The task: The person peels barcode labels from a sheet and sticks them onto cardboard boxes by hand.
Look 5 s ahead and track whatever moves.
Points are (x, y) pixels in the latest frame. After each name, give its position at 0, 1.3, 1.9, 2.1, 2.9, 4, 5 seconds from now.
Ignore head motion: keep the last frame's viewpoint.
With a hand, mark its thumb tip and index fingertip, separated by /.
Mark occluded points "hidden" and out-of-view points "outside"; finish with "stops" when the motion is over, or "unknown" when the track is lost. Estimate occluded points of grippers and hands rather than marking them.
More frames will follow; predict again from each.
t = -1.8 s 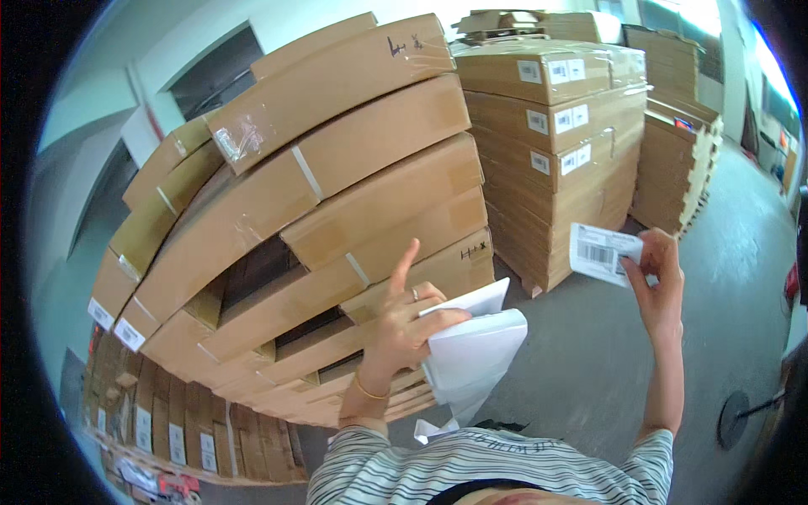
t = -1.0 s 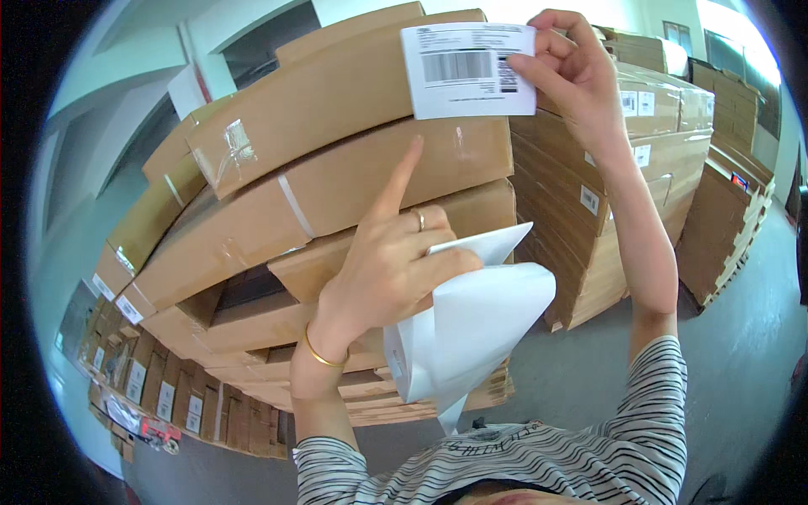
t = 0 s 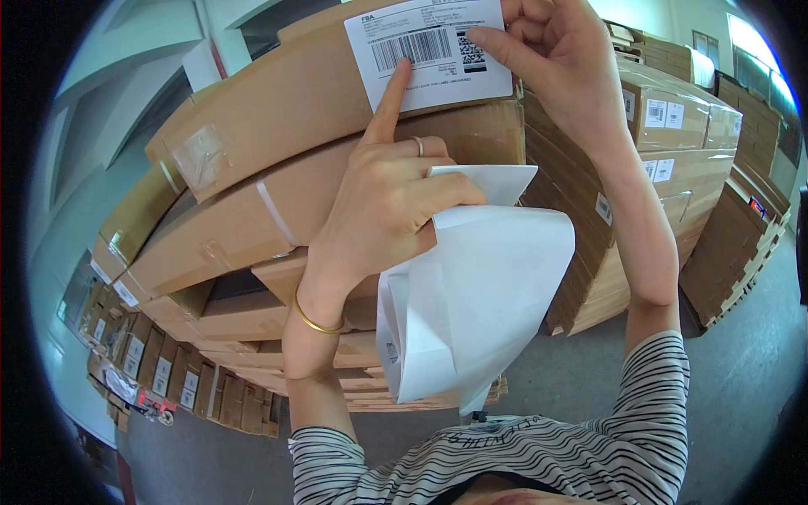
white label backing strip: (472, 284) (483, 319) (479, 293) (480, 282) (531, 301) (625, 348) (584, 401)
white barcode label: (429, 53) (450, 40) (431, 59) stops
white barcode label: hidden hidden hidden hidden hidden (631, 321) (605, 401)
left hand: (458, 207)/(471, 203) (470, 266)/(481, 267) (479, 218)/(479, 217) (476, 204)/(479, 206) (552, 239)/(562, 240) (597, 332)/(594, 318) (570, 410)/(564, 406)
right hand: (478, 36)/outside (511, 4)/outside (479, 43)/outside (479, 41)/outside (502, 111)/(487, 24) (676, 312)/(629, 277) (599, 367)/(594, 358)

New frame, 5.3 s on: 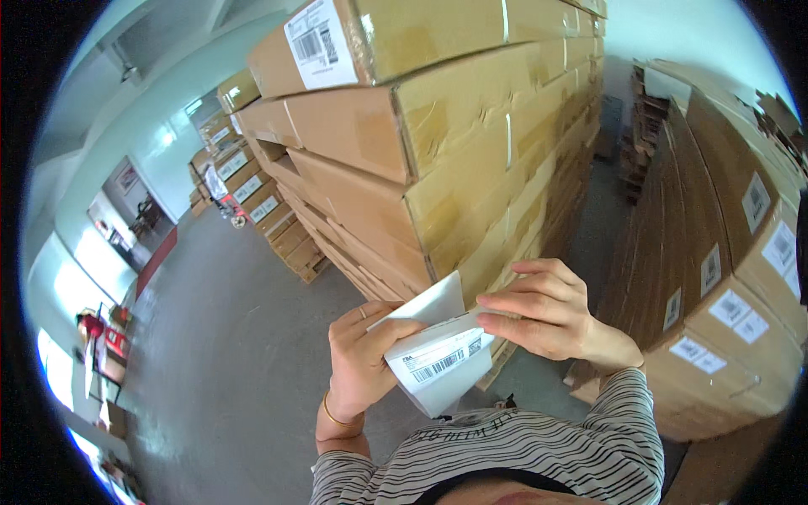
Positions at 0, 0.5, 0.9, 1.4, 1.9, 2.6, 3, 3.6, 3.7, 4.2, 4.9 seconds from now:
white label backing strip: (438, 347) (494, 316) (516, 251) (493, 216) (452, 344) (365, 379) (354, 385) (390, 390) (406, 388) (451, 427) (478, 457)
white barcode label: (442, 360) (618, 75) (438, 10) (427, 14) (423, 20) stops
left hand: (427, 344)/(417, 330) (425, 299)/(430, 290) (456, 181)/(490, 181) (429, 150)/(468, 148) (424, 315)/(431, 316) (355, 368)/(349, 364) (341, 377)/(333, 373) (384, 396)/(383, 388) (399, 394)/(399, 387) (426, 437)/(445, 420) (454, 452)/(460, 437)
right hand: (493, 330)/(483, 317) (584, 49)/(568, 38) outside outside (478, 18)/outside (431, 291)/(393, 206) (367, 336)/(363, 330) (416, 325)/(414, 320) (435, 334)/(432, 327) (476, 403)/(469, 405) (501, 443)/(489, 435)

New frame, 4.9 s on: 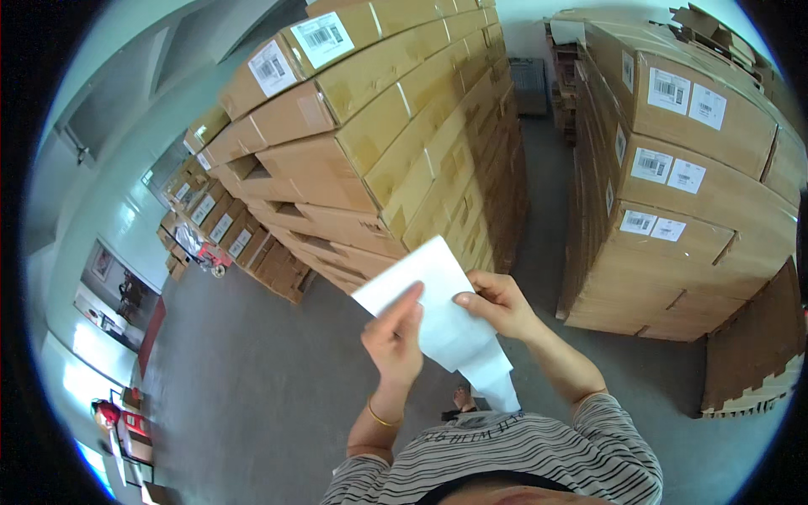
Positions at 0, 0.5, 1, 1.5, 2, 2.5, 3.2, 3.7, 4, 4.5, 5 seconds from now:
white label backing strip: (442, 313) (349, 302) (463, 348) (421, 338) (333, 355) (325, 347) (453, 325) (440, 323) (438, 325) (437, 334) (462, 329)
white barcode label: hidden hidden hidden (362, 307) (270, 327) (252, 323) (415, 306) (433, 314) (438, 320) (444, 323) (469, 311)
left hand: (416, 305)/(413, 285) (238, 272)/(221, 253) (427, 365)/(440, 332) (351, 319)/(346, 307) (263, 337)/(264, 339) (248, 335)/(245, 333) (392, 319)/(392, 299) (419, 322)/(375, 285) (420, 332)/(412, 299) (430, 337)/(420, 309) (431, 320)/(430, 306)
right hand: (458, 299)/(450, 301) (460, 331)/(462, 333) (446, 317)/(431, 317) (492, 350)/(467, 345) (454, 394)/(447, 391) (498, 367)/(497, 366) (507, 272)/(479, 286) (455, 285)/(446, 297) (458, 301)/(451, 311) (464, 310)/(453, 316) (497, 298)/(481, 298)

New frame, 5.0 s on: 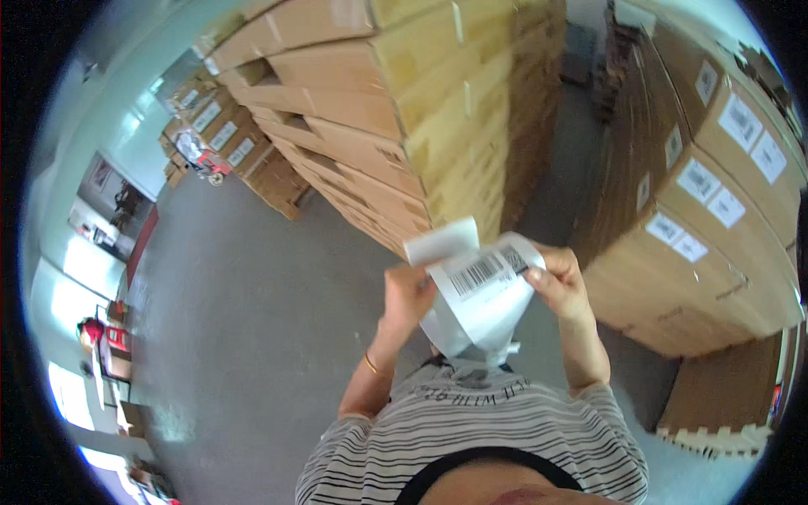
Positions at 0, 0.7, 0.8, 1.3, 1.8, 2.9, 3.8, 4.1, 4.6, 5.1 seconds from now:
white label backing strip: (475, 297) (525, 241) (533, 224) (546, 106) (570, 71) (585, 40) (580, 29) stops
white barcode label: (486, 278) (524, 238) (527, 219) (532, 115) (556, 74) outside outside stops
left hand: (439, 275)/(440, 260) (501, 223)/(509, 211) (511, 204)/(514, 193) (522, 108)/(519, 102) (549, 72)/(546, 67) (575, 40)/(577, 34) (570, 32)/(573, 22) stops
right hand: (526, 276)/(507, 270) (552, 221)/(550, 200) (552, 201)/(548, 181) (552, 88)/(552, 89) (571, 54)/(570, 52) outside outside outside outside (582, 11)/(574, 5)

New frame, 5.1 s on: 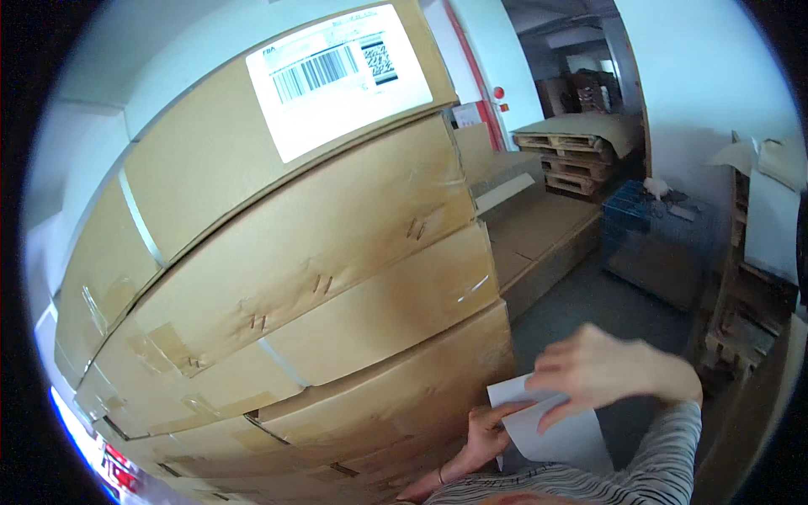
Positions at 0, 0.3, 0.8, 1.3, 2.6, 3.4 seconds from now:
white label backing strip: (555, 427) (582, 406) (579, 382) (587, 327) (549, 355) (549, 353)
white barcode label: hidden hidden (581, 381) (581, 326) (378, 66) (386, 67)
left hand: (524, 420)/(529, 403) (556, 402)/(555, 390) (552, 380)/(558, 367) (564, 347)/(556, 335) (541, 377)/(538, 351) (542, 373)/(538, 350)
right hand: (545, 422)/(544, 381) (581, 370)/(588, 357) (597, 377)/(596, 344) (590, 294)/(585, 286) (392, 33)/(376, 29) (394, 41)/(379, 30)

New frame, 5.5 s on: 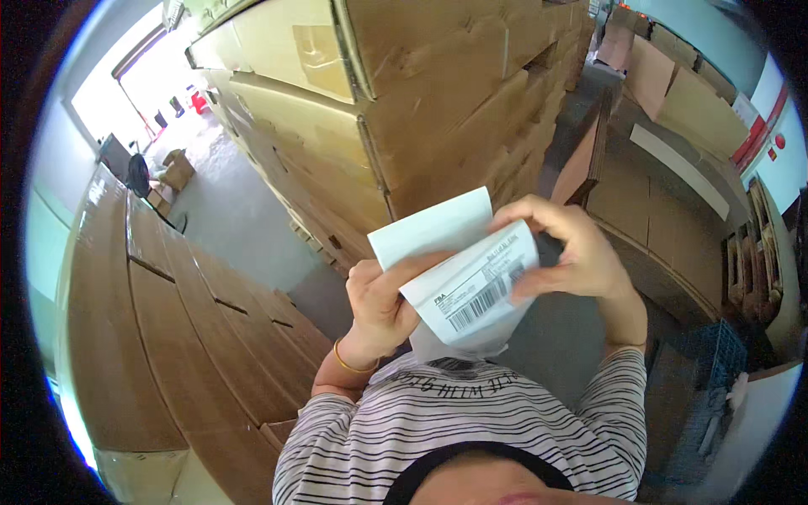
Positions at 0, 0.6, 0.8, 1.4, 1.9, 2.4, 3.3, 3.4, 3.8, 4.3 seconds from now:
white label backing strip: (454, 271) (327, 248) (299, 232) (259, 183) (280, 164) (294, 167) (466, 262) (509, 271) (533, 221) (467, 206)
white barcode label: (480, 290) (332, 273) (477, 353) outside outside outside outside stops
white barcode label: hidden hidden hidden hidden hidden hidden hidden (570, 284) (556, 233) (589, 219)
left hand: (440, 275)/(451, 256) (331, 252)/(328, 237) (284, 203)/(276, 181) (279, 120)/(282, 136) (308, 91)/(308, 95) (331, 76)/(331, 91) (494, 242)/(498, 225) (510, 219)/(524, 206) (517, 223)/(533, 203) (429, 224)/(444, 182)
right hand: (512, 295)/(500, 224) (391, 257)/(379, 240) (682, 245)/(723, 79) unknown

